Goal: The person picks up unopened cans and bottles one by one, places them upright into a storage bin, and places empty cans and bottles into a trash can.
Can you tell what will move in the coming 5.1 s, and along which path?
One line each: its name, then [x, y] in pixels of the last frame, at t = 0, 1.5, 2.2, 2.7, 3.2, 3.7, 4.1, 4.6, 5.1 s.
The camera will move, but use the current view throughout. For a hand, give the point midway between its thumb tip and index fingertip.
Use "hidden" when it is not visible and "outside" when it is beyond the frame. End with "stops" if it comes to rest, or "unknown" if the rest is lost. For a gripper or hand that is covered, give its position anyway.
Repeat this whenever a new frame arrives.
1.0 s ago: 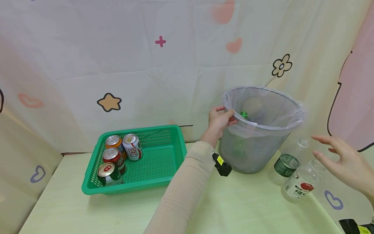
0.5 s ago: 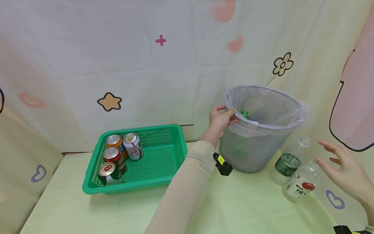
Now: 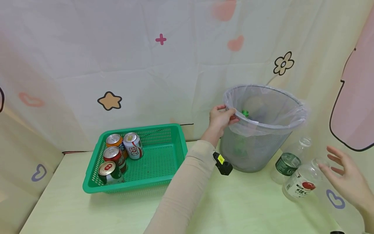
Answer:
clear plastic bottle with white and red label: [303, 181] [303, 181] [304, 181] [304, 181] [304, 180] [306, 181] [308, 181] [312, 180] [318, 175]
right hand: [316, 152] [314, 169] [305, 170] [303, 171] [301, 171] [303, 171] [306, 172] [308, 171] [311, 167]

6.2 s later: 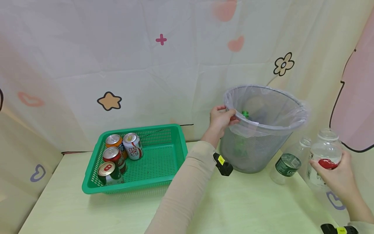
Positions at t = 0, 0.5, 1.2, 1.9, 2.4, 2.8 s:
clear plastic bottle with white and red label: [324, 159] [329, 149] [332, 130] [325, 110] [322, 102] [314, 96]
right hand: [315, 150] [319, 142] [321, 125] [311, 106] [307, 99] [298, 96]

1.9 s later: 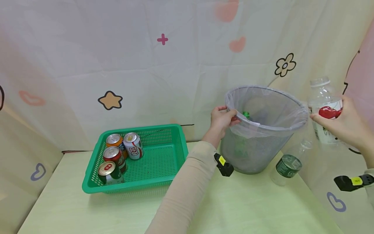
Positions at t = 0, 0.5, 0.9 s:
clear plastic bottle with white and red label: [327, 111] [323, 103] [316, 97]
right hand: [313, 107] [308, 100] [299, 97]

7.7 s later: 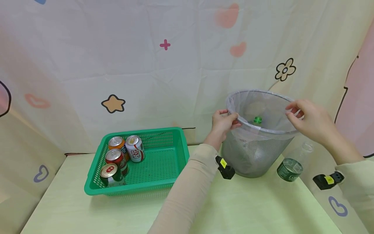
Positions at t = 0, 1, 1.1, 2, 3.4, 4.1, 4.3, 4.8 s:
right hand: [281, 112] [298, 127] [299, 128] [309, 134] [303, 149] [297, 154] [296, 156] [292, 157]

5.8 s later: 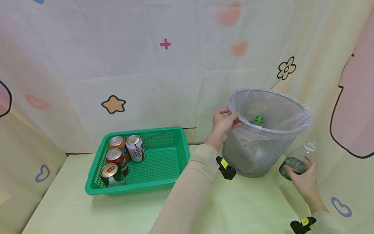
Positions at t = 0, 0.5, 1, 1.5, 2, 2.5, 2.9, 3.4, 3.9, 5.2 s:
clear plastic bottle with dark green label: [294, 166] [296, 166] [302, 168] [307, 170] [314, 167] [320, 156] [323, 147] [326, 142] [331, 133] [328, 108]
right hand: [290, 157] [293, 158] [297, 159] [301, 160] [307, 155] [312, 144] [317, 136] [321, 130] [324, 122] [317, 100]

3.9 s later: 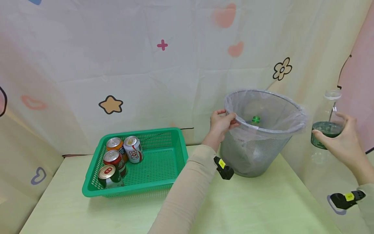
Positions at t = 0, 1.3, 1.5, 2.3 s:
clear plastic bottle with dark green label: [326, 131] [323, 107] [321, 105] [311, 93]
right hand: [319, 121] [312, 99] [310, 96] [300, 86]

